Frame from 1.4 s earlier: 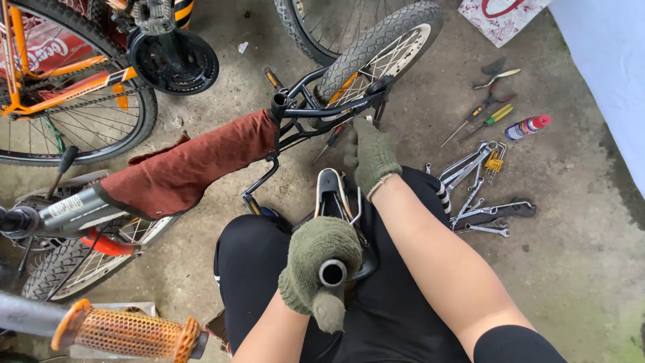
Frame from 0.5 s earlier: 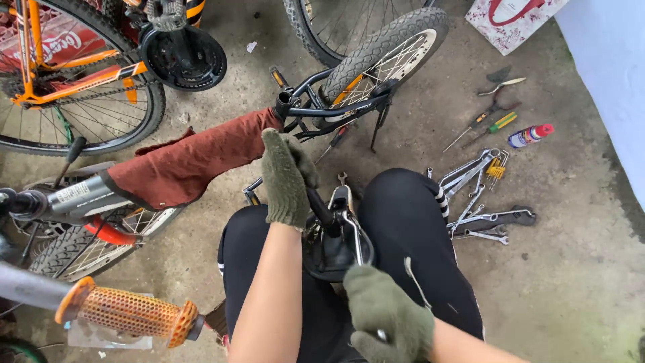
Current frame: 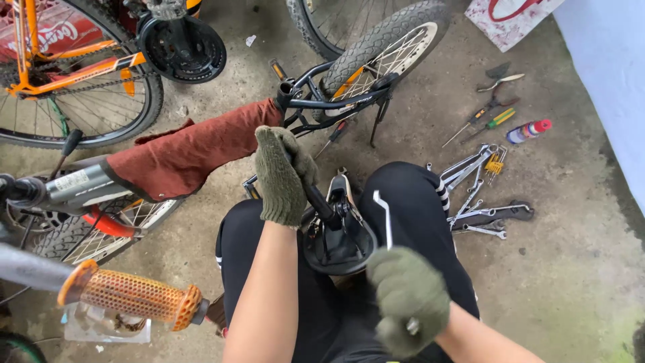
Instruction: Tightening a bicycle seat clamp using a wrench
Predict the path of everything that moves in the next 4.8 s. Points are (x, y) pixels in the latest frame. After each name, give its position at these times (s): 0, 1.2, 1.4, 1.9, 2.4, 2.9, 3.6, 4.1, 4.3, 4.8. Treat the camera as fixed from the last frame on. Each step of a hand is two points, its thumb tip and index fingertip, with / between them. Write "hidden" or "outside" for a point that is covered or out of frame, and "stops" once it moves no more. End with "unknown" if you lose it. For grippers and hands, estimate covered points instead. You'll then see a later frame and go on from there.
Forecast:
silver offset ring wrench: (389, 242) (392, 172) (378, 177) (368, 186) (350, 261) (376, 239) (391, 208) (400, 170) (406, 162) (373, 180)
black bicycle saddle: (340, 230) (347, 223) (346, 225) (344, 220) (333, 235) (335, 234) (337, 220) (332, 209) (337, 210) (332, 200)
grey metal seat post: (305, 187) (311, 232) (314, 236) (335, 227) (301, 191) (302, 192) (299, 199) (316, 225) (317, 225) (337, 230)
left hand: (272, 141)/(296, 134) (336, 224)/(334, 217) (347, 229)/(342, 219) (369, 232)/(360, 217) (278, 133)/(289, 161) (279, 141)/(293, 151) (324, 180)/(319, 179) (355, 213)/(340, 201) (357, 217)/(343, 204) (366, 225)/(354, 215)
right hand: (409, 223)/(425, 201) (415, 106)/(419, 111) (404, 106)/(406, 112) (383, 94)/(380, 95) (389, 268)/(369, 275) (413, 266)/(406, 266) (424, 147)/(431, 151) (448, 92)/(454, 98) (451, 96)/(460, 95) (397, 97)/(404, 89)

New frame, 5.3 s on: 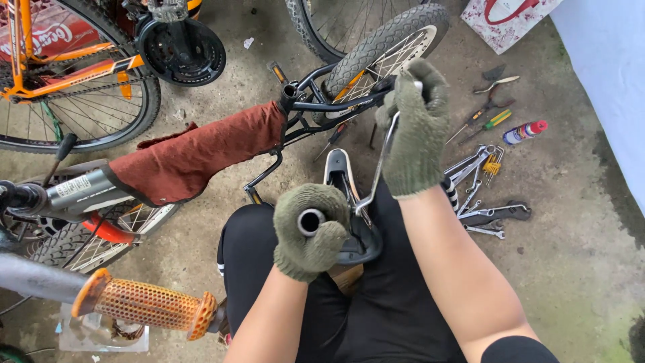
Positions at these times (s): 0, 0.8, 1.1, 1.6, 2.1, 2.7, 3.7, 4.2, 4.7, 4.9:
silver offset ring wrench: (387, 146) (380, 193) (378, 260) (422, 249) (485, 226) (441, 177) (417, 165) (398, 161) (391, 282) (405, 277)
black bicycle saddle: (350, 214) (345, 243) (347, 240) (357, 241) (353, 225) (352, 212) (354, 214) (354, 215) (349, 217) (348, 216)
grey metal seat post: (315, 220) (320, 184) (320, 189) (327, 171) (332, 190) (344, 287) (365, 290) (358, 274) (331, 211) (320, 206)
left hand: (369, 227)/(360, 210) (341, 147)/(333, 150) (316, 134)/(315, 152) (358, 217)/(362, 201) (359, 235)/(343, 206) (369, 249)/(364, 237) (371, 261)/(367, 244) (369, 248)/(366, 233) (351, 231)/(351, 204) (349, 231)/(347, 202)
right hand: (403, 80)/(414, 64) (374, 154)/(364, 146) (399, 237)/(390, 228) (411, 233)/(403, 224) (481, 191)/(447, 190) (424, 147)/(416, 145) (403, 139)/(392, 161) (385, 144)/(375, 145) (378, 272)/(361, 258) (387, 265)/(373, 250)

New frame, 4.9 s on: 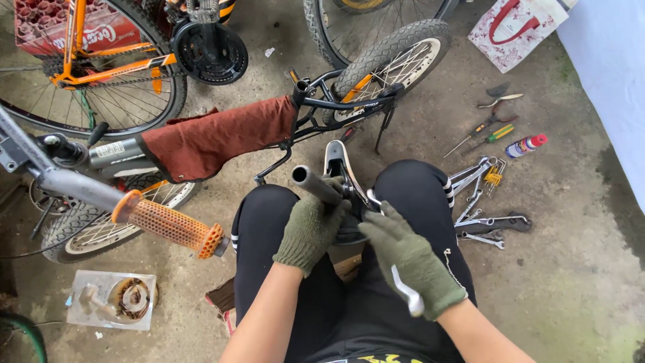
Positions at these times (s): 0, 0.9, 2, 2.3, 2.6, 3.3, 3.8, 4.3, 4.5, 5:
silver offset ring wrench: (391, 254) (398, 141) (380, 141) (363, 249) (365, 258) (345, 197) (373, 193) (418, 156) (424, 155) (440, 134)
black bicycle saddle: (343, 197) (347, 191) (346, 191) (335, 192) (347, 212) (351, 228) (352, 217) (356, 213) (359, 217) (322, 192)
grey metal seat post: (317, 187) (334, 226) (339, 217) (303, 190) (325, 175) (326, 165) (355, 160) (411, 124) (419, 130) (425, 127)
left hand: (342, 209)/(342, 185) (351, 214)/(348, 202) (355, 214)/(351, 197) (337, 207)/(338, 189) (346, 206)/(344, 191) (353, 207)/(346, 182) (363, 208)/(350, 180) (369, 205)/(354, 168) (363, 212)/(353, 178) (313, 173)/(308, 164)
right hand: (376, 244)/(363, 228) (389, 124)/(382, 125) (364, 137)/(359, 140) (345, 245)/(333, 239) (352, 256)/(338, 245) (318, 194)/(330, 169) (340, 181)/(349, 177) (371, 140)/(382, 127) (396, 130)/(394, 135) (409, 118)/(414, 133)

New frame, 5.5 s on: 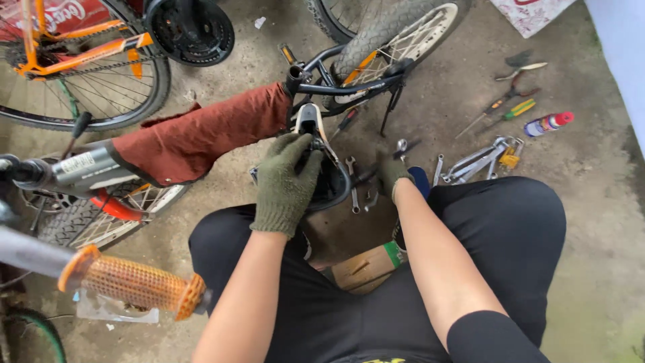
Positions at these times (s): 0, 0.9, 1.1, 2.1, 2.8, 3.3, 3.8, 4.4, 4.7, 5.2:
silver offset ring wrench: (400, 151) (386, 177) (386, 168) (365, 153) (408, 142) (489, 108) (452, 118) (449, 122) (443, 120) (437, 122)
black bicycle saddle: (319, 163) (324, 152) (324, 157) (330, 161) (345, 156) (334, 147) (343, 160) (351, 160) (355, 162) (352, 166)
grey metal seat post: (383, 166) (375, 182) (363, 179) hidden hidden (391, 155) stops
left hand: (318, 157)/(309, 138) (327, 148)/(318, 130) (326, 155)/(319, 137) (320, 148)/(307, 121) (334, 180)/(340, 149) (345, 158)/(323, 136) (331, 183)/(323, 151) (335, 185)/(328, 144) (335, 184)/(330, 149) (348, 184)/(331, 147)
right hand: (380, 150)/(377, 166) (361, 182)/(363, 179) (363, 184)/(362, 178) (349, 180)/(358, 179) (372, 169)/(373, 143) (502, 67)/(457, 55) (466, 81)/(419, 77) (465, 85)/(424, 85) (448, 91)/(405, 92) (434, 87)/(404, 95)

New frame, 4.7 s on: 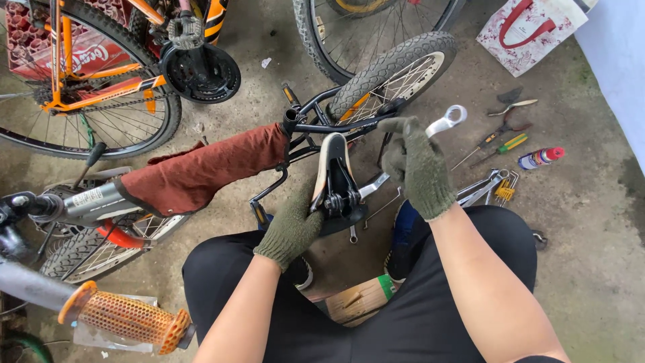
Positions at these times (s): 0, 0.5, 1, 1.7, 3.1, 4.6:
silver offset ring wrench: (413, 151) (407, 153) (368, 197) (404, 168) (397, 144) (393, 162)
black bicycle saddle: (337, 190) (336, 193) (309, 186) (311, 174) (319, 176) (302, 167)
left hand: (318, 211)/(314, 178) (331, 210)/(317, 175) (306, 186)/(293, 169) (299, 188)/(287, 159) (302, 202)/(300, 161) (295, 184)/(279, 151)
right hand: (415, 126)/(378, 127) (401, 123)/(377, 129) (344, 178)/(324, 170) (393, 144)/(373, 133) (379, 132)/(379, 136) (381, 153)/(374, 154)

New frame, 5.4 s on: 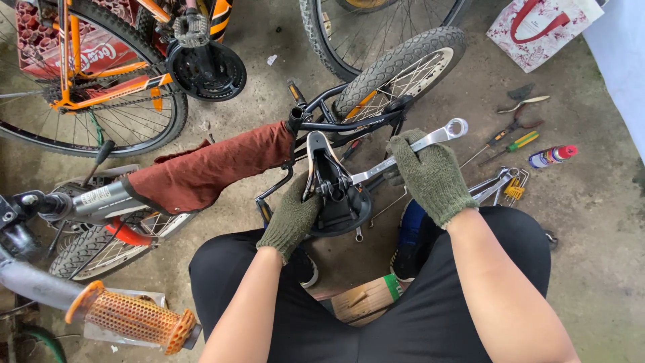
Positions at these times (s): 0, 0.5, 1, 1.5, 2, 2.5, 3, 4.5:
silver offset ring wrench: (408, 151) (399, 159) (398, 161) (363, 194) (391, 175) (399, 160) (393, 162) (405, 168)
black bicycle saddle: (333, 188) (331, 186) (330, 188) (304, 175) (309, 175) (310, 170) (319, 175) (313, 173)
left hand: (320, 200)/(313, 172) (316, 201)/(309, 170) (315, 202)/(309, 172) (291, 180)/(281, 164) (296, 183)/(285, 164) (302, 186)/(284, 153) (304, 198)/(297, 162) (304, 192)/(292, 156)
right hand: (389, 143)/(390, 149) (384, 148)/(386, 152) (380, 153)/(381, 154) (344, 189)/(335, 176) (366, 172)/(364, 160) (378, 153)/(379, 148) (369, 158)/(371, 154) (388, 148)/(378, 140)

